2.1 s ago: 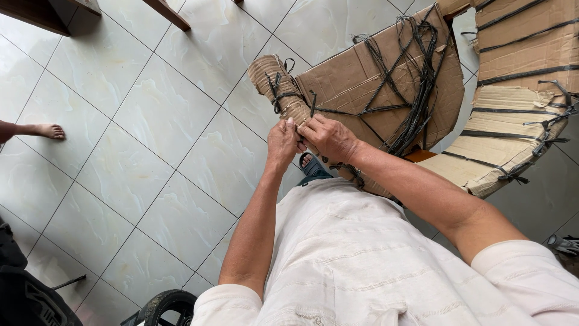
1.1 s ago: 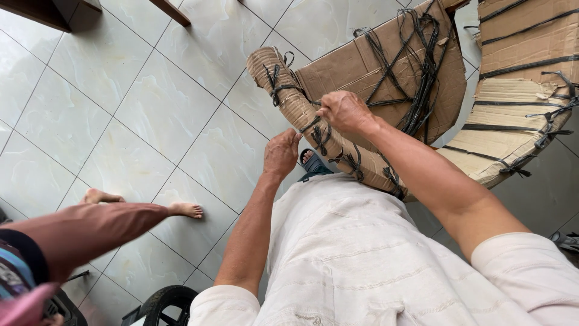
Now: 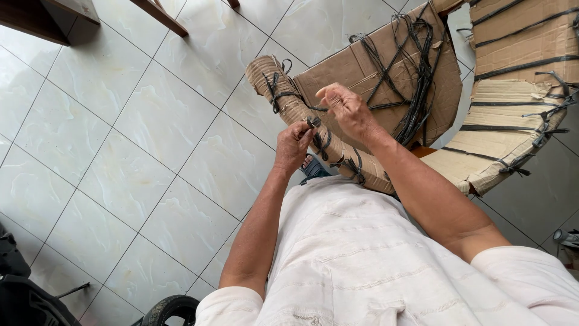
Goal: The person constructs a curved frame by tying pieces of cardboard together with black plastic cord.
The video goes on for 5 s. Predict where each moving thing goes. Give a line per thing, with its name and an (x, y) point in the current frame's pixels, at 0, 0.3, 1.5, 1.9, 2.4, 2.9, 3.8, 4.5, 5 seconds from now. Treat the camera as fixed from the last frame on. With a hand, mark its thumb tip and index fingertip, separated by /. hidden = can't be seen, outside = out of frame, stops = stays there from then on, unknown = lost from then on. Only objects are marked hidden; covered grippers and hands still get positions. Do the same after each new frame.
cardboard-wrapped curved chair frame: (423, 109) (423, 109) (423, 109) (423, 109) (423, 109) (423, 109) (423, 109) (426, 103) (425, 81)
short black plastic cord: (313, 124) (312, 125) (303, 122) (305, 124) (312, 134) (314, 137) (312, 134) (310, 129) (310, 129)
left hand: (314, 128)/(315, 129) (315, 126)/(317, 126) (309, 133)/(298, 113) (305, 135)/(299, 116) (306, 134)/(306, 132) (309, 134)/(306, 136) (306, 144)/(303, 144) (291, 107)/(264, 106) (292, 102)/(266, 105)
right hand: (327, 89)/(319, 96) (315, 119)/(311, 120) (309, 124)/(306, 124) (311, 128)/(310, 129) (310, 127)/(312, 131) (309, 127)/(310, 130) (317, 121)/(320, 125) (388, 139)/(384, 139) (417, 134)/(420, 133)

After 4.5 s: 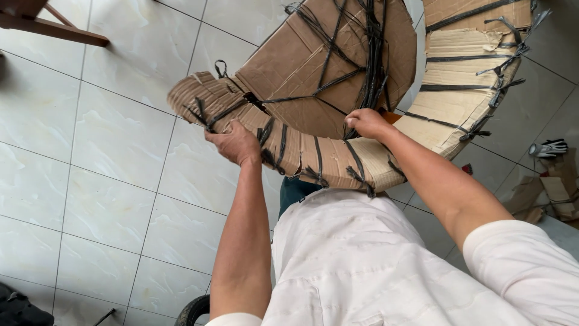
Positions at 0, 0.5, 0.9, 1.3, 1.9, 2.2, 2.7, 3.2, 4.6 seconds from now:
cardboard-wrapped curved chair frame: (371, 91) (366, 76) (365, 78) (369, 86) (361, 85) (368, 86) stops
short black plastic cord: hidden (386, 89) (386, 82) (394, 78) (449, 58) (441, 74) (414, 88) (368, 134) (289, 137)
left hand: (233, 124)/(204, 130) (232, 118)/(205, 128) (234, 121)/(207, 130) (233, 122)/(206, 130) (233, 120)/(202, 134) (375, 120)/(352, 86) (375, 112)/(362, 125) (361, 142)/(354, 149) (271, 139)/(280, 146)
right hand: (347, 121)/(344, 120) (379, 100)/(382, 97) (386, 84)/(389, 90) (396, 76)/(396, 76) (500, 11)/(493, 15) (503, 20)/(502, 24) (494, 30)/(498, 36) (377, 125)/(379, 140) (302, 130)/(305, 140)

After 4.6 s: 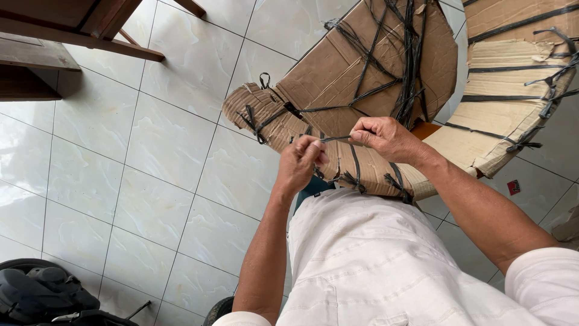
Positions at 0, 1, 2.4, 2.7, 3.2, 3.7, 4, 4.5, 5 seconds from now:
short black plastic cord: (336, 139) (303, 111) (287, 133) (279, 136) (292, 124) (281, 134) (278, 134) (277, 142) (279, 141)
left hand: (319, 141)/(327, 147) (286, 145)/(294, 143) (284, 132)/(288, 127) (280, 131)/(289, 130) (279, 130)/(285, 130) (274, 132)/(283, 133) (270, 131)/(277, 136) (261, 139)/(260, 132) (283, 147)/(280, 150)
right hand: (349, 133)/(351, 142) (304, 112)/(302, 117) (287, 136)/(295, 143) (273, 131)/(281, 138) (302, 113)/(310, 115) (280, 142)/(269, 119) (280, 142)/(271, 131) (284, 145)/(289, 144) (281, 142)/(283, 143)

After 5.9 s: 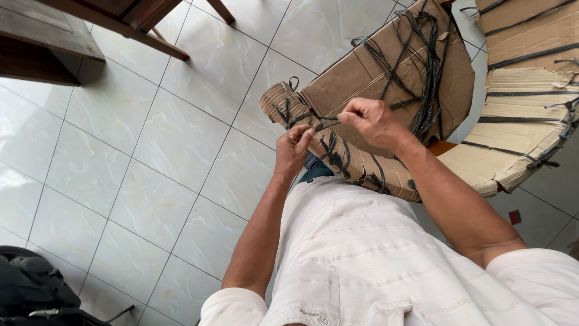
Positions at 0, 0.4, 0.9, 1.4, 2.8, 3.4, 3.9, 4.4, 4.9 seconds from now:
cardboard-wrapped curved chair frame: (430, 110) (430, 110) (430, 110) (430, 110) (430, 110) (430, 110) (430, 110) (434, 118) (457, 132)
short black plastic cord: (323, 122) (305, 119) (309, 126) (307, 126) (308, 132) (308, 135) (309, 129) stops
left hand: (312, 127)/(314, 126) (308, 130)/(311, 131) (306, 125)/(310, 129) (302, 123)/(308, 131) (303, 137)/(304, 132) (309, 140)/(304, 142) (292, 155)/(288, 152) (271, 229)/(270, 234) (366, 222)/(368, 218)
right hand: (339, 116)/(344, 123) (317, 114)/(304, 111) (317, 121)/(318, 128) (309, 132)/(312, 131) (311, 131)/(312, 138) (309, 131)/(308, 131) (360, 121)/(358, 121) (442, 184)/(440, 179) (504, 223)/(507, 214)

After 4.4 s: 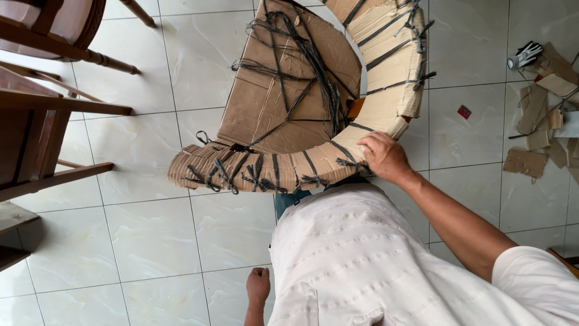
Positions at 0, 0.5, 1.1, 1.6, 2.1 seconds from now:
cardboard-wrapped curved chair frame: (324, 98) (347, 100) (344, 96) (333, 79) (324, 74)
left hand: (264, 270)/(267, 274) (325, 218)/(324, 214) (334, 146)/(325, 152) (331, 147)/(327, 148) (324, 148)/(318, 146)
right hand: (363, 148)/(360, 144) (432, 147)/(429, 138) (421, 142)/(414, 136) (359, 86)/(359, 83) (341, 108)/(343, 113)

